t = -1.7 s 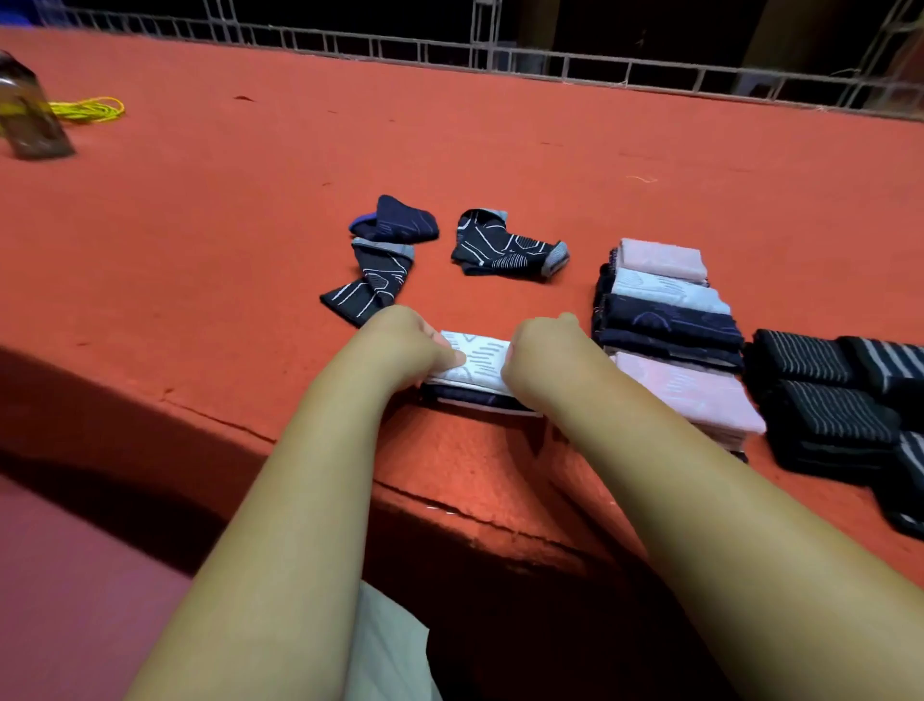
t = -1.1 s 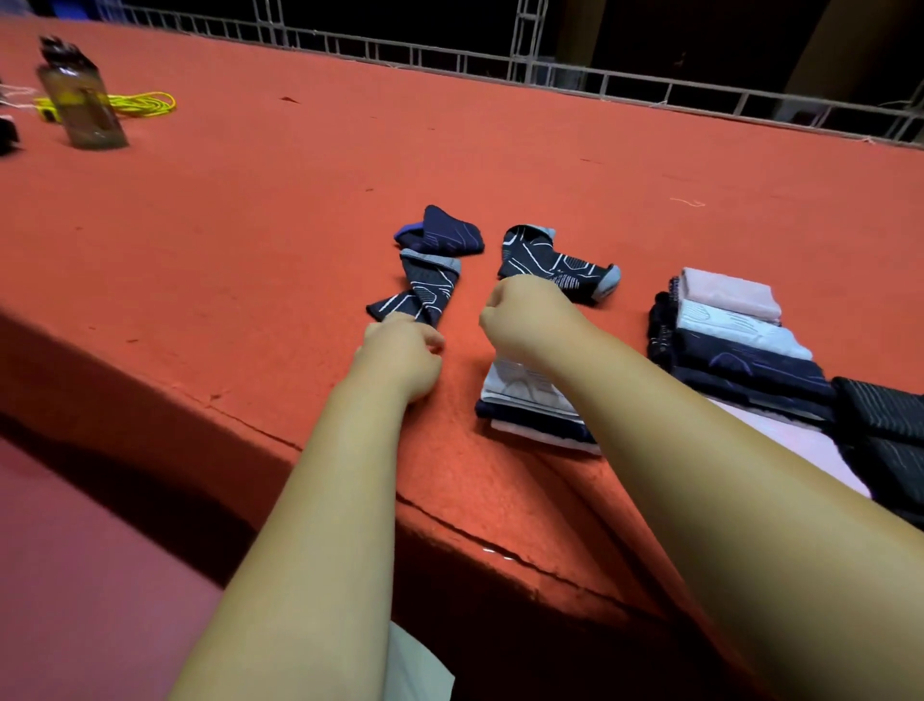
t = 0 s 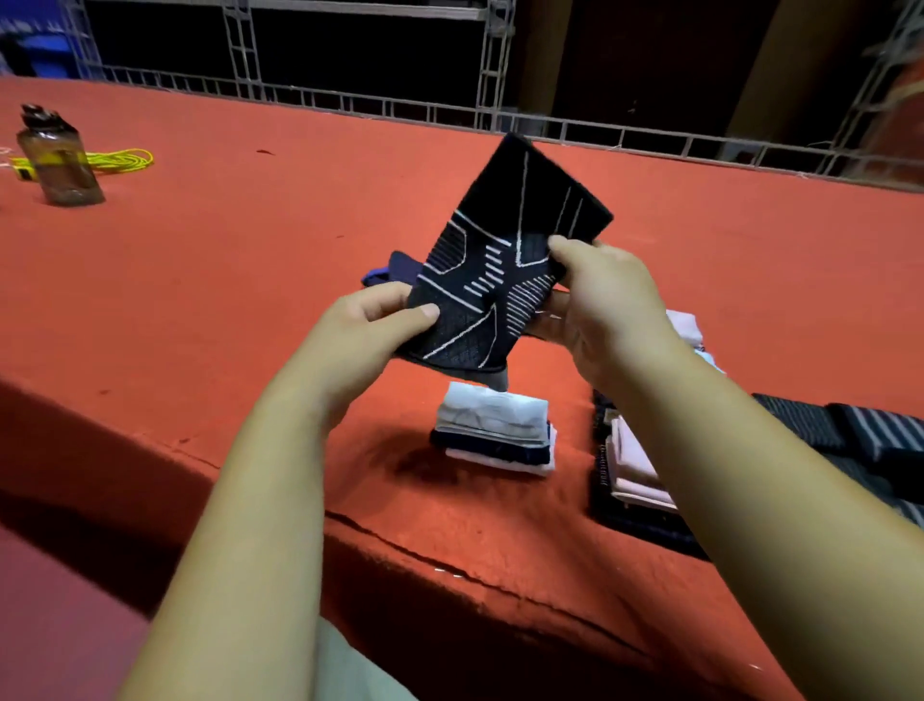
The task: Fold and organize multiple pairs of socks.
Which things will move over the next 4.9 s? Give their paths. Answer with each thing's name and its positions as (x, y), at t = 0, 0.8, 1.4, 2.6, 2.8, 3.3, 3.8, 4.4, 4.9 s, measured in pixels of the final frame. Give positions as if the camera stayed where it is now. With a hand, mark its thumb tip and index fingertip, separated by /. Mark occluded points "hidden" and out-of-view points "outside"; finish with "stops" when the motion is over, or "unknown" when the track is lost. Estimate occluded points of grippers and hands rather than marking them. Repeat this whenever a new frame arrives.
black sock with white line pattern: (498, 260) (788, 351) (874, 410) (912, 455) (891, 451) (908, 470) (898, 431) (866, 468) (871, 509)
left hand: (429, 315)/(440, 320) (783, 253)/(772, 271) (885, 349)/(872, 332) (923, 391)/outside (861, 431)/outside outside (908, 339)/(882, 317) (845, 387)/(845, 398) (774, 415)/(854, 401)
right hand: (542, 252)/(527, 244) outside/(843, 345) outside/(915, 402) outside outside outside outside outside/(922, 423) outside

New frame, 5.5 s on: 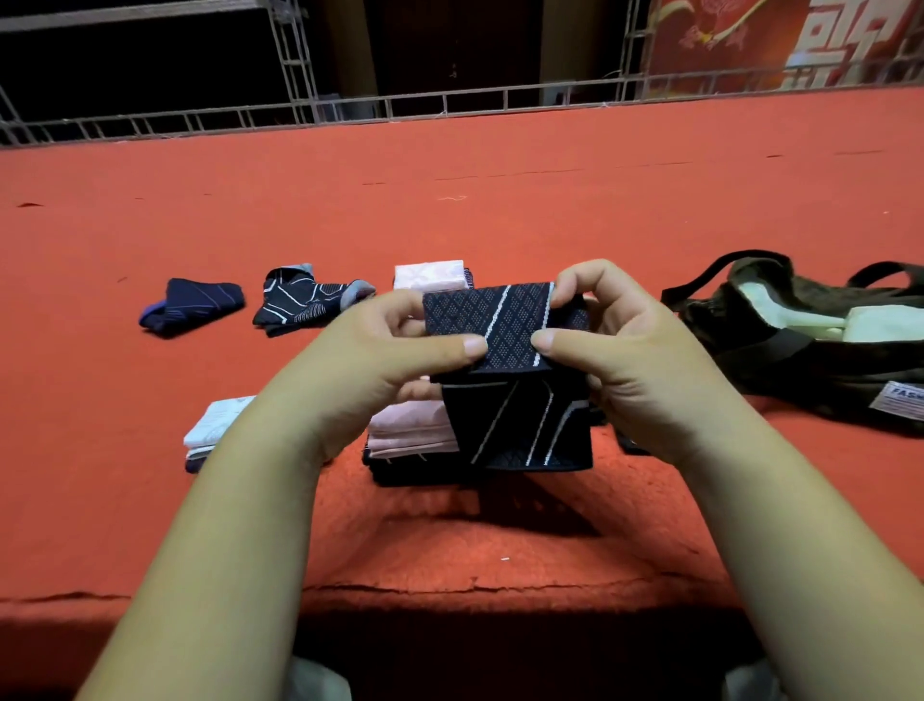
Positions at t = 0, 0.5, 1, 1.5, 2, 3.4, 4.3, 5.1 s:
black sock with white line pattern: (508, 369) (492, 363) (495, 344) (487, 355) (420, 348) (252, 412) (265, 412) (265, 412)
left hand: (474, 351)/(474, 314) (446, 334)/(455, 305) (410, 348)/(445, 317) (460, 356)/(476, 336) (388, 340)/(339, 306) (196, 385)/(202, 392) (170, 369)/(186, 372) (189, 371)/(206, 372)
right hand: (536, 343)/(555, 304) (527, 343)/(513, 335) (543, 341)/(518, 308) (528, 358)/(518, 329) (456, 359)/(448, 349) (276, 372)/(295, 384) (328, 328)/(330, 326) (342, 327)/(343, 316)

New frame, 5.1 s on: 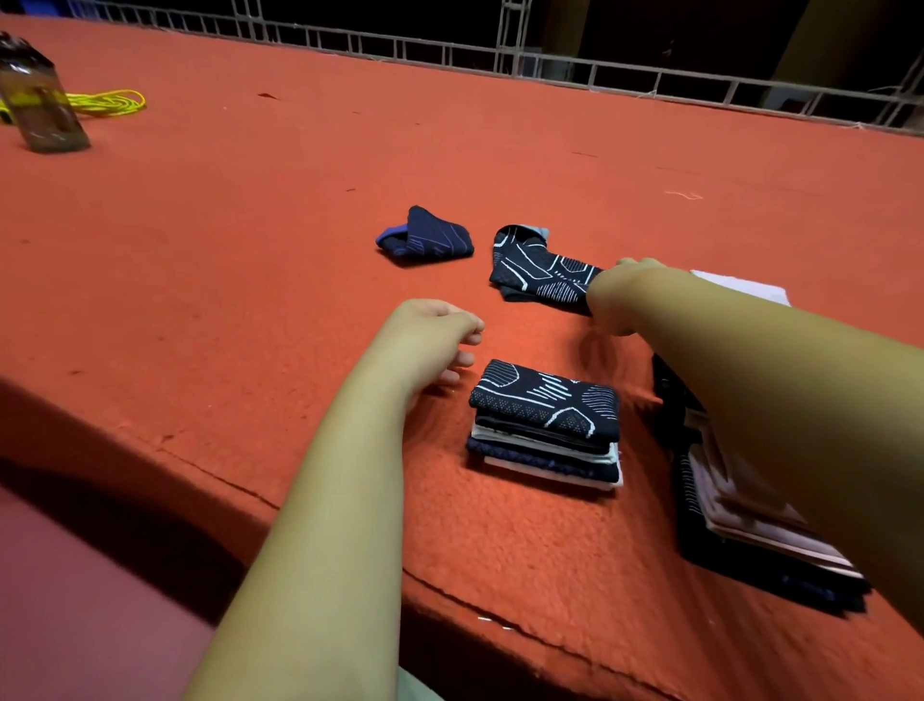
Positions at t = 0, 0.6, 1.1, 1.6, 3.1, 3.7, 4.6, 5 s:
black sock with white line pattern: (560, 282) (593, 307) (870, 387) outside outside (907, 512) (823, 521) (831, 515)
left hand: (470, 324)/(482, 331) (592, 266)/(599, 239) outside outside outside outside outside (881, 497)/(923, 458)
right hand: (603, 321)/(600, 307) (659, 259)/(631, 259) outside outside outside outside outside outside

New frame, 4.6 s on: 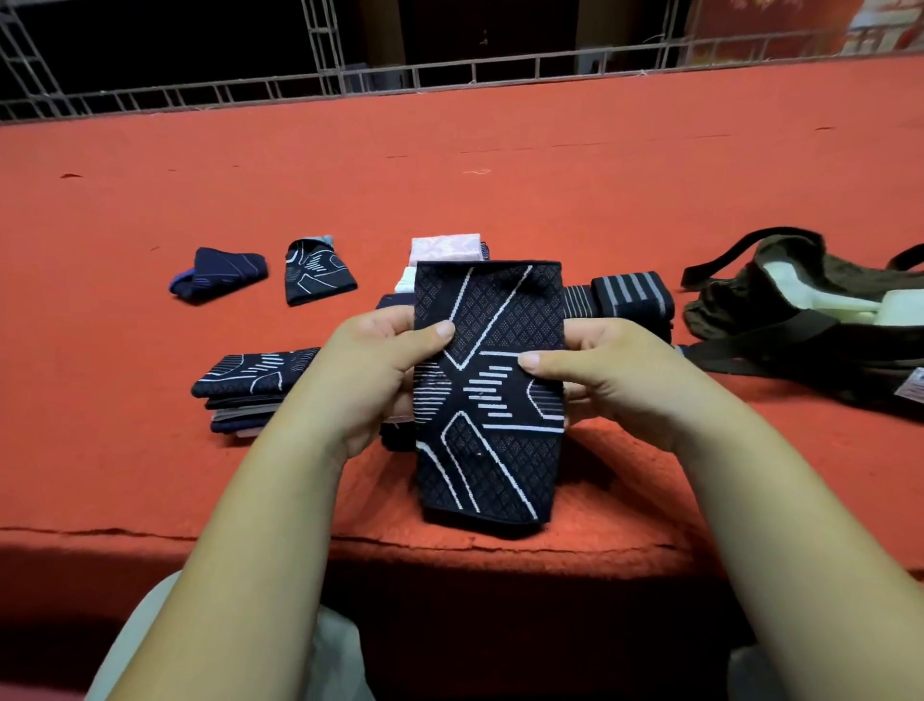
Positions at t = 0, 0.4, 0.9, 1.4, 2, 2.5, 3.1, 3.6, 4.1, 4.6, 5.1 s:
black sock with white line pattern: (488, 390) (493, 384) (498, 385) (483, 385) (475, 356) (484, 356) (459, 348) (349, 294) (267, 293) (298, 337) (298, 337)
left hand: (453, 333)/(463, 334) (428, 357)/(442, 324) (443, 339)/(447, 317) (452, 343)/(457, 339) (436, 363)/(450, 324) (409, 315)/(445, 314) (436, 341)/(407, 325) (285, 285)/(281, 272) (202, 279)/(211, 264) (158, 304)/(225, 326) (184, 325)/(230, 340)
right hand: (525, 365)/(515, 359) (536, 346)/(511, 327) (535, 340)/(514, 326) (515, 369)/(526, 286) (510, 353)/(496, 324) (542, 315)/(511, 338) (492, 348)/(502, 341) (396, 303)/(371, 277) (312, 293)/(279, 282) (325, 309)/(332, 313) (328, 303)/(337, 308)

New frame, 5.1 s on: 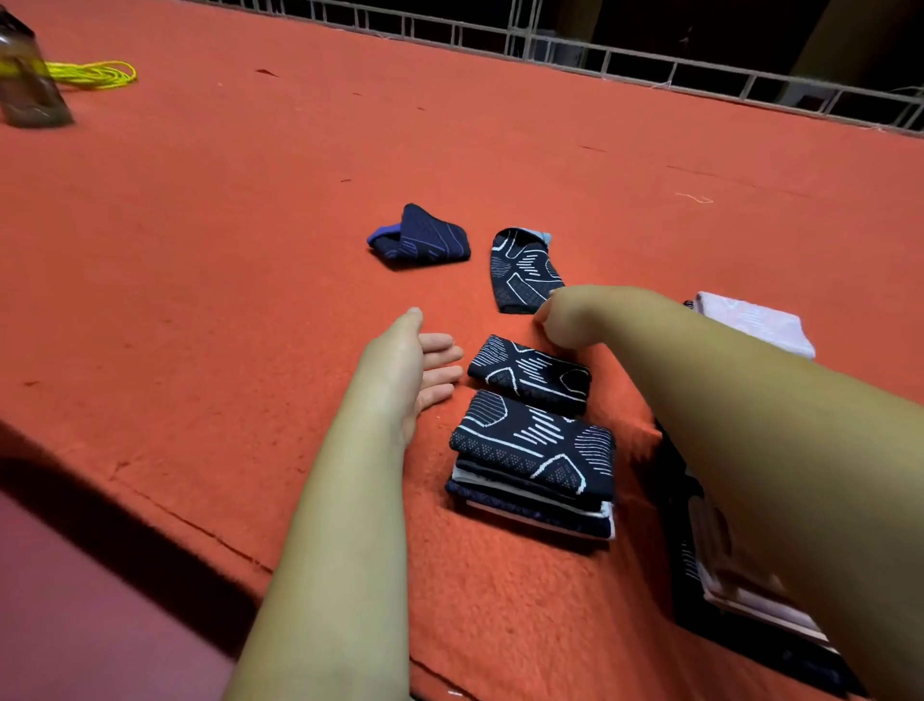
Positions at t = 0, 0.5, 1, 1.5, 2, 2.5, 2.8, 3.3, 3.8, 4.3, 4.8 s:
black sock with white line pattern: (523, 272) (518, 261) (613, 269) outside outside outside outside outside outside outside outside
left hand: (415, 314)/(452, 347) (431, 319)/(454, 334) (532, 290)/(507, 224) outside outside outside outside outside outside outside outside
right hand: (561, 332)/(553, 334) (537, 318)/(529, 300) (731, 207)/(681, 146) outside outside outside outside outside outside outside outside

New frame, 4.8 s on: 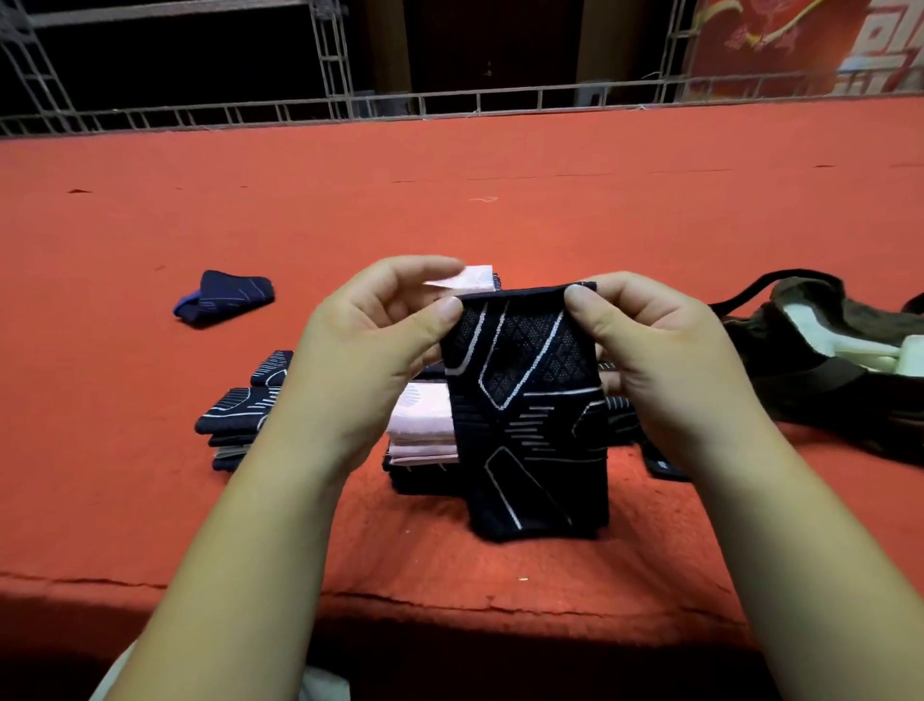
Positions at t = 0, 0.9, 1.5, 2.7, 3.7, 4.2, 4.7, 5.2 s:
black sock with white line pattern: (528, 412) (501, 408) (498, 409) (484, 376) (429, 355) (296, 315) (298, 361) (294, 361)
left hand: (450, 313)/(458, 281) (443, 373)/(453, 343) (447, 342)/(441, 328) (431, 374)/(446, 341) (388, 338)/(348, 324) (246, 318)/(259, 303) (230, 325)/(265, 360) (204, 331)/(237, 357)
right hand: (577, 302)/(564, 312) (540, 359)/(523, 346) (524, 378)/(528, 357) (543, 356)/(510, 335) (466, 363)/(482, 334) (343, 307)/(314, 293) (338, 357)/(334, 350) (301, 338)/(319, 343)

